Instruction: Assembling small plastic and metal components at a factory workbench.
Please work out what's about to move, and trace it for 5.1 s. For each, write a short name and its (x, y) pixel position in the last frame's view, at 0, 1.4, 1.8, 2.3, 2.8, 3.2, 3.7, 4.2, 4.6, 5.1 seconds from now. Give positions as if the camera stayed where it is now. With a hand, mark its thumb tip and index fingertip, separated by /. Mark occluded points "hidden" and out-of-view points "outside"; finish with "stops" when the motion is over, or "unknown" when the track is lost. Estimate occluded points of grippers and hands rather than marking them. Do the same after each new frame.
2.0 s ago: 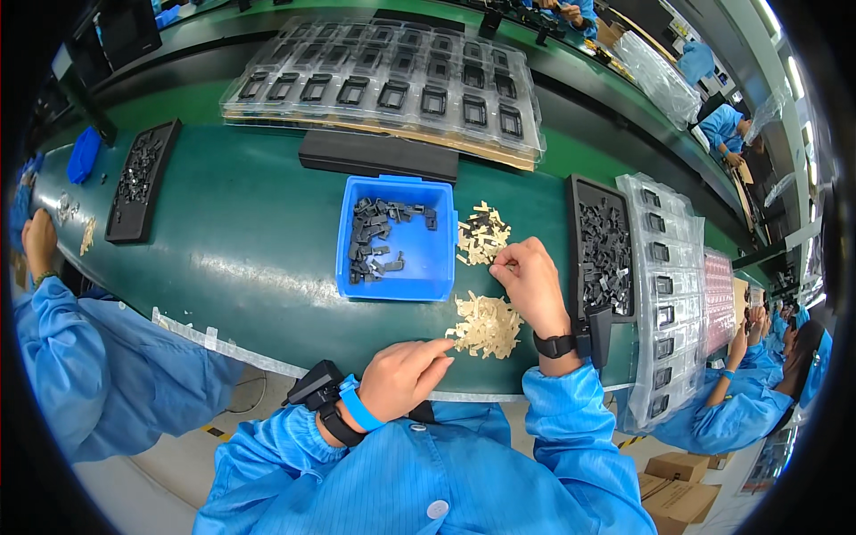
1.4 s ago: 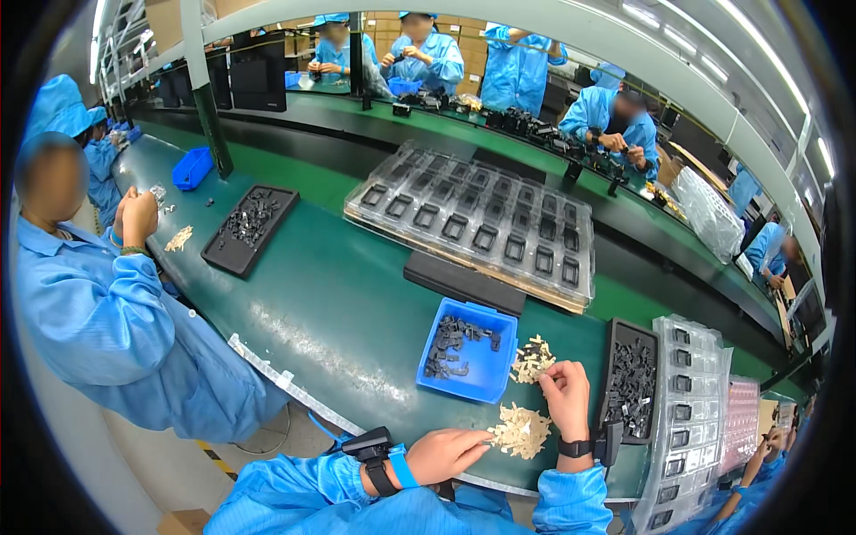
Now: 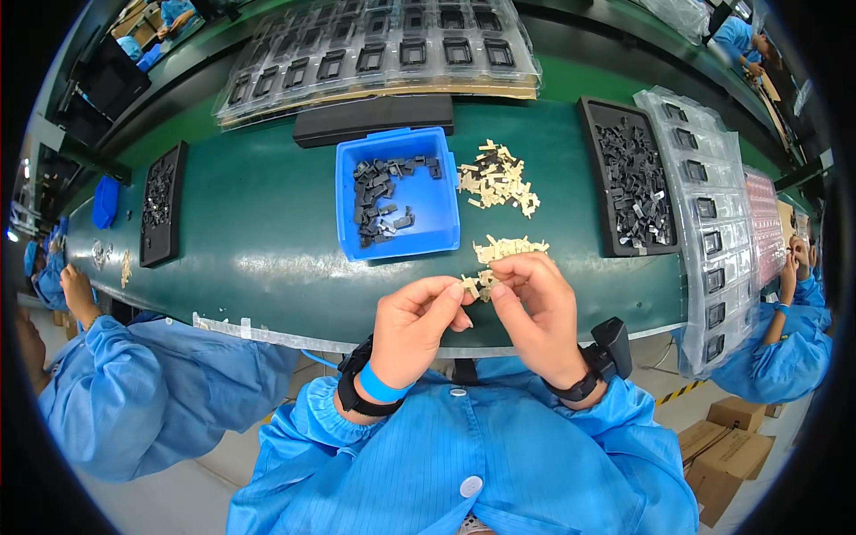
small flexible adhesive strip with beige backing: (479, 282) (483, 296) (483, 295) (483, 297) (483, 302) (473, 301) (489, 321) (496, 324) stops
left hand: (457, 294)/(468, 288) (470, 309)/(473, 301) (472, 311)/(476, 301) (473, 312)/(477, 305) (472, 312)/(474, 307) (456, 298)/(466, 307) (474, 315)/(478, 317) (488, 335)/(484, 323) (486, 336)/(475, 325) (481, 332)/(475, 325)
right hand: (493, 296)/(488, 273) (494, 307)/(500, 302) (495, 310)/(501, 304) (498, 311)/(501, 302) (506, 306)/(510, 299) (514, 297)/(511, 290) (495, 323)/(499, 312) stops

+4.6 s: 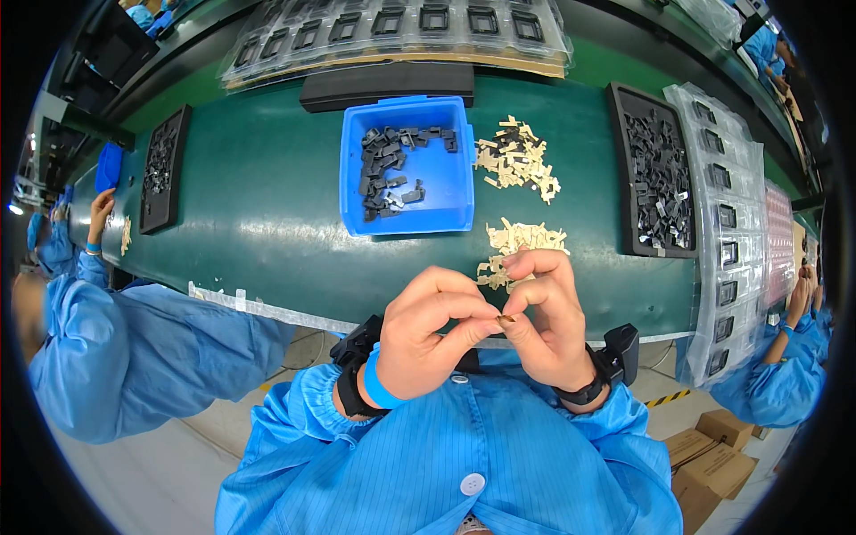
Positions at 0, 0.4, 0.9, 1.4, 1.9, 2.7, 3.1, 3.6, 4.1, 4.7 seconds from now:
small flexible adhesive strip with beige backing: (506, 318) (507, 317) (564, 254) (583, 248) (564, 253) (504, 260) (498, 269) (490, 273) (501, 278) (499, 279)
small black plastic housing: hidden hidden hidden hidden (420, 182) (490, 271) (488, 274) (490, 285) (486, 270) (488, 280)
left hand: (495, 329)/(485, 317) (490, 324)/(484, 317) (490, 281)/(492, 273) (436, 227)/(434, 205) (410, 196)/(412, 194) (470, 274)/(489, 270) (476, 290)/(488, 271) (466, 277)/(479, 280) (468, 284)/(473, 268) (471, 296)/(474, 278)
right hand: (497, 321)/(509, 314) (503, 317)/(513, 312) (555, 270)/(563, 266) (573, 265)/(584, 258) (558, 273)/(568, 259) (501, 292)/(511, 258) (507, 291)/(529, 245) (499, 299)/(517, 241) (513, 289)/(524, 282) (507, 290)/(520, 286)

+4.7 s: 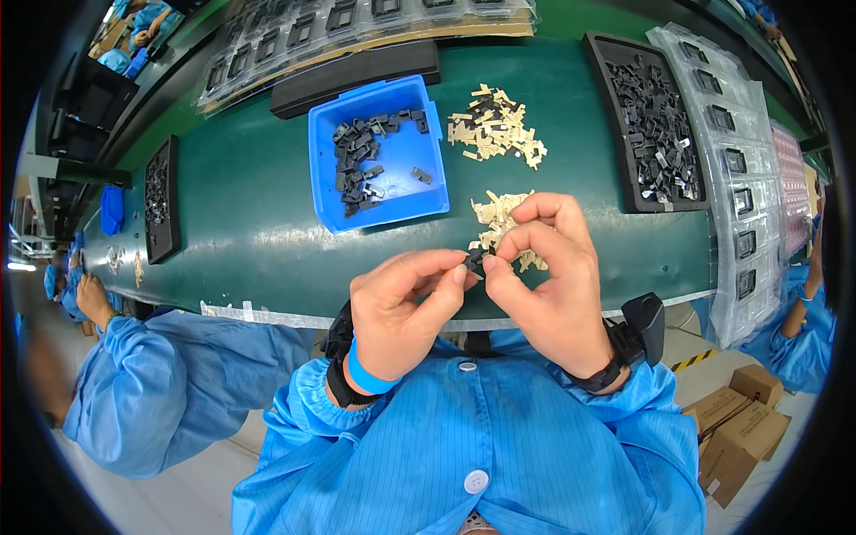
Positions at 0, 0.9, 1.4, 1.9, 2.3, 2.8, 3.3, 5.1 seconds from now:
small flexible adhesive strip with beige backing: (486, 258) (487, 257) (491, 255) (487, 254) (479, 251) (465, 232) (456, 233) hidden
small black plastic housing: (475, 261) (477, 263) (481, 264) (474, 270) (471, 269) (460, 249) (452, 245) (482, 254)
left hand: (459, 280)/(461, 261) (461, 282)/(462, 267) (463, 281)/(464, 270) (456, 280)/(463, 263) (445, 270)/(460, 258) (442, 267)/(457, 257) (432, 265)/(447, 256) (437, 288)/(421, 231)
right hand: (495, 269)/(509, 264) (491, 273)/(507, 263) (494, 275)/(509, 260) (489, 273)/(486, 271) (495, 265)/(480, 284) (474, 254)/(470, 267) (456, 276)/(460, 267) (496, 254)/(486, 261)

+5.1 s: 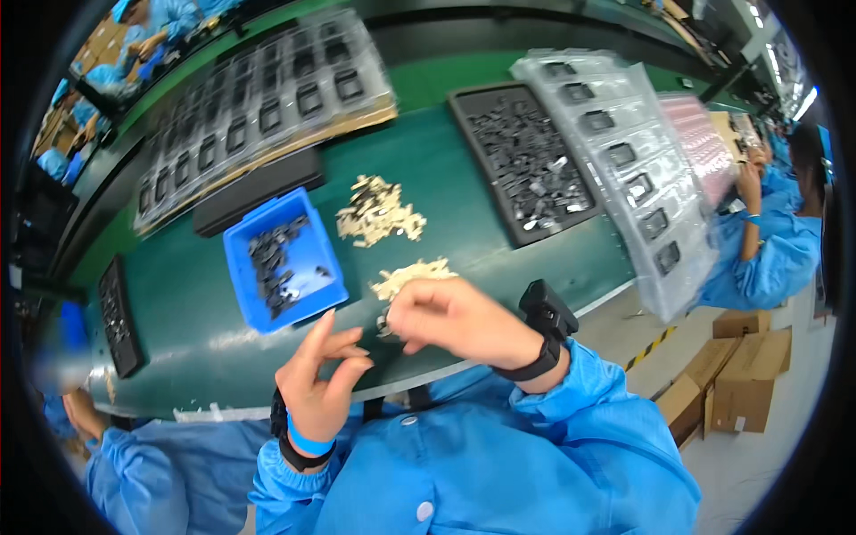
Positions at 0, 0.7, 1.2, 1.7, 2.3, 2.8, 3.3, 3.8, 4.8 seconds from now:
small flexible adhesive strip with beige backing: hidden hidden (424, 228) hidden hidden (388, 317) (381, 323) (379, 335) (393, 341)
left hand: (361, 360)/(334, 316) (405, 349)/(403, 346) (413, 350)/(411, 344) (418, 333)/(416, 323) (419, 347)/(416, 337) (396, 337)/(381, 313) (378, 340)/(378, 332) (380, 350)/(377, 342) (393, 366)/(392, 353)
right hand: (395, 323)/(391, 330) (444, 220)/(449, 215) (434, 241)/(445, 231) (450, 225)/(460, 218) (454, 210)/(450, 185) (399, 317)/(393, 293) (393, 327)/(390, 321) (393, 342)/(389, 333) (407, 356)/(409, 351)

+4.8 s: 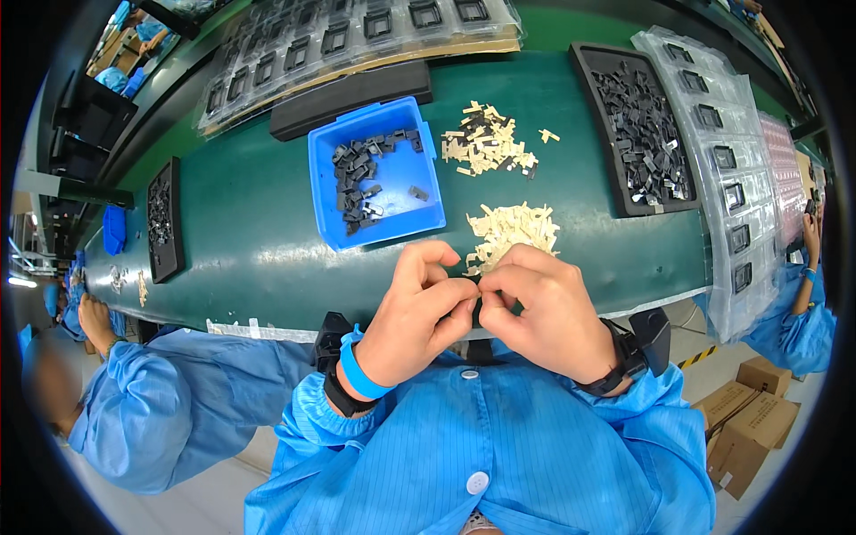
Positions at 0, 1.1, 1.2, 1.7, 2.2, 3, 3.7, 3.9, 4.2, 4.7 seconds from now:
small flexible adhesive strip with beige backing: (477, 284) (484, 289) (474, 284) (485, 293) (500, 301) (505, 288) (552, 228) (546, 235) (535, 225) (480, 254)
small black plastic housing: (417, 193) (417, 193) (417, 193) (417, 193) (417, 193) (417, 193) (417, 193) (420, 195) (437, 219) (478, 277)
left hand: (468, 311)/(472, 296) (471, 304)/(471, 294) (464, 298)/(464, 291) (468, 295)/(489, 301) (493, 313)/(485, 296) (485, 309)/(476, 299) (418, 201)/(420, 186) (410, 203)/(413, 191) (430, 217)/(435, 214) (466, 277)/(474, 272)
right hand: (490, 302)/(494, 298) (513, 275)/(515, 270) (531, 252)/(533, 247) (496, 296)/(495, 281) (494, 305)/(499, 295) (507, 285)/(517, 278) (548, 244)/(557, 235) (545, 251)/(554, 242) (532, 254)/(540, 234) (476, 297)/(489, 251)

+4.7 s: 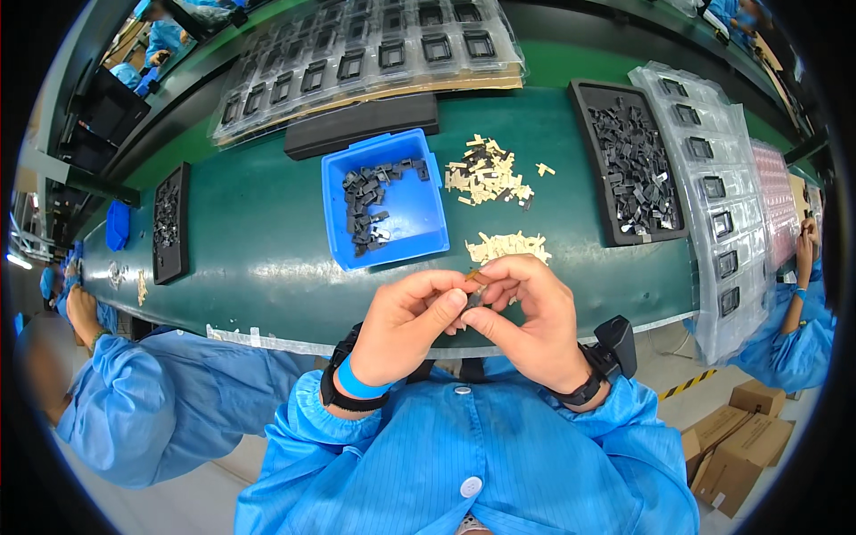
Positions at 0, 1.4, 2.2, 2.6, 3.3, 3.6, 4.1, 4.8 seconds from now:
small flexible adhesive strip with beige backing: (476, 277) (484, 288) (483, 294) (484, 295) (485, 297) (487, 296) (483, 295) (477, 294)
left hand: (463, 298)/(470, 294) (451, 307)/(453, 290) (453, 311)/(456, 297) stops
right hand: (471, 316)/(485, 275) (490, 300)/(496, 295) (491, 309)/(499, 303) unknown

